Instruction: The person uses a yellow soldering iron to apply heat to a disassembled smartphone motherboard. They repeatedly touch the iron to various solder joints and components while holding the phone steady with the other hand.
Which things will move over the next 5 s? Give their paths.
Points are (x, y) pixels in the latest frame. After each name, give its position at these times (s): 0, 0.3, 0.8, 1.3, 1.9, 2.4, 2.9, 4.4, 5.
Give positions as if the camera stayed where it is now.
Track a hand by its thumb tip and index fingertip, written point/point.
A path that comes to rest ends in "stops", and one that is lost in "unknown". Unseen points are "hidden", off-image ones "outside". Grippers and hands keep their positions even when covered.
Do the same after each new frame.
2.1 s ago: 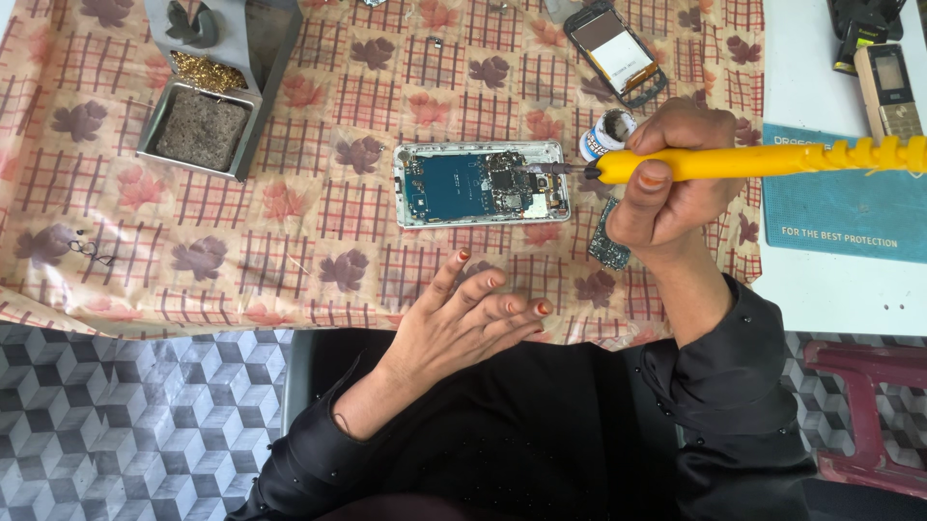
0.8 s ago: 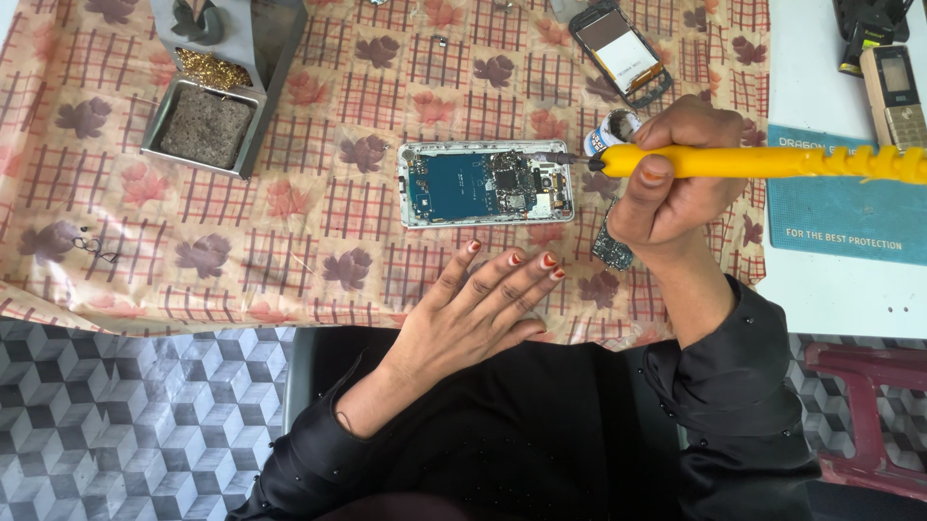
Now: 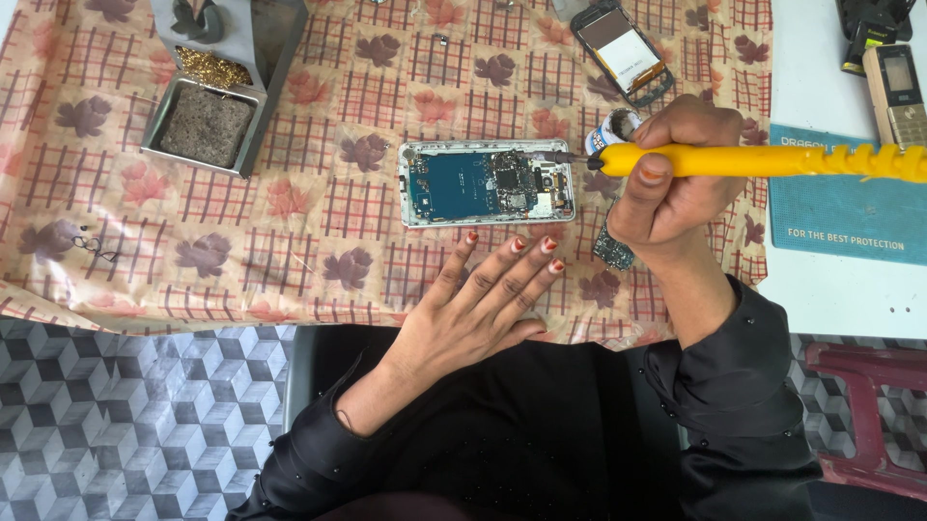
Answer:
yellow soldering iron: (734, 161) (736, 163) (734, 161) (735, 160) (736, 160) (741, 164) (742, 163) (735, 140) (731, 143)
right hand: (647, 171)/(656, 134) (647, 170)/(658, 136) (644, 170)/(654, 134) (646, 170)/(656, 134) (649, 168)/(658, 137) (654, 168)/(667, 134) (659, 166)/(668, 133) (665, 145)/(668, 120) (659, 149)/(665, 120)

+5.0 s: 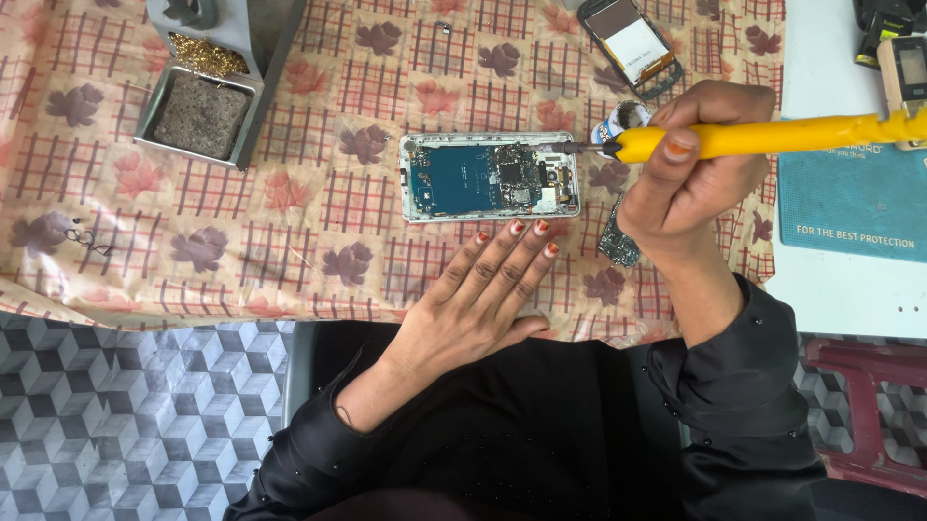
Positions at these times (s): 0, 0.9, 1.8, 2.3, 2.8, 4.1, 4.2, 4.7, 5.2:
right hand: (674, 145)/(679, 114) (667, 145)/(673, 116) (664, 144)/(671, 115) (664, 143)/(673, 114) (662, 142)/(671, 117) (671, 141)/(677, 115) (671, 141)/(679, 116) (696, 154)/(698, 116) (677, 155)/(681, 122)

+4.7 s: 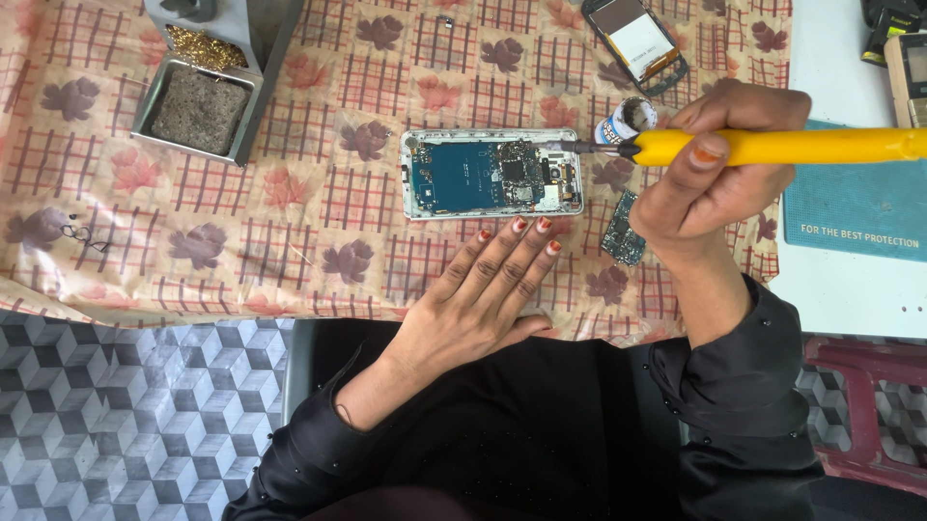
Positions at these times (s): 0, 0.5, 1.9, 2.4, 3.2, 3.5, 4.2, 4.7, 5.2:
right hand: (707, 153)/(707, 114) (686, 153)/(690, 119) (684, 156)/(688, 121) (688, 152)/(690, 120) stops

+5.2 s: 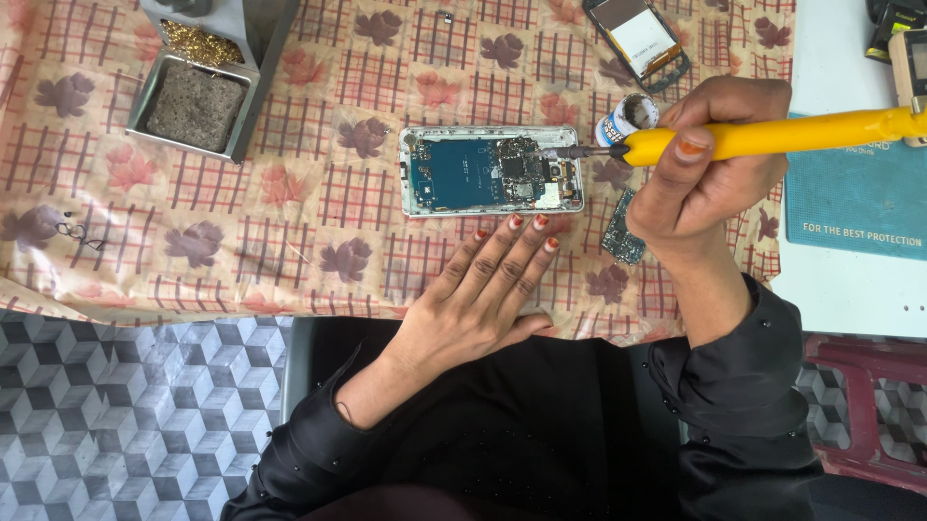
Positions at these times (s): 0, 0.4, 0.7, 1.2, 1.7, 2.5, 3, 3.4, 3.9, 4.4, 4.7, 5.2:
right hand: (685, 147)/(687, 115) (685, 146)/(687, 115) (685, 147)/(687, 114) (683, 149)/(685, 116) (683, 146)/(685, 116) (682, 142)/(684, 112) (683, 143)/(686, 113) (684, 142)/(683, 114) (681, 144)/(682, 112) (704, 145)/(704, 110) (712, 138)/(710, 109) (718, 147)/(716, 119)

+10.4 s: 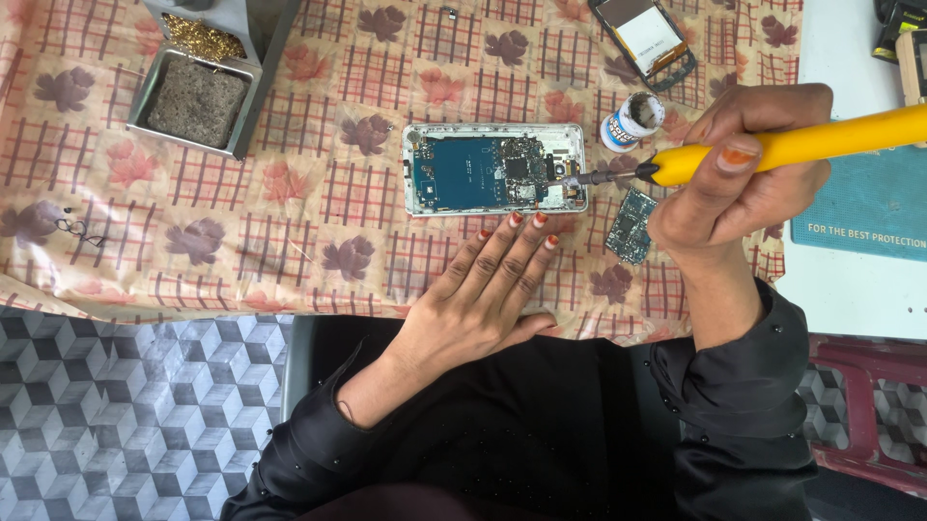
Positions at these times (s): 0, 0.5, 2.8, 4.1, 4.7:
yellow soldering iron: (778, 149) (776, 149) (771, 153) (753, 166) (755, 162)
right hand: (731, 158)/(727, 121) (729, 157)/(726, 124) (736, 160)/(730, 122) (658, 161)/(679, 130) (663, 153)/(689, 130)

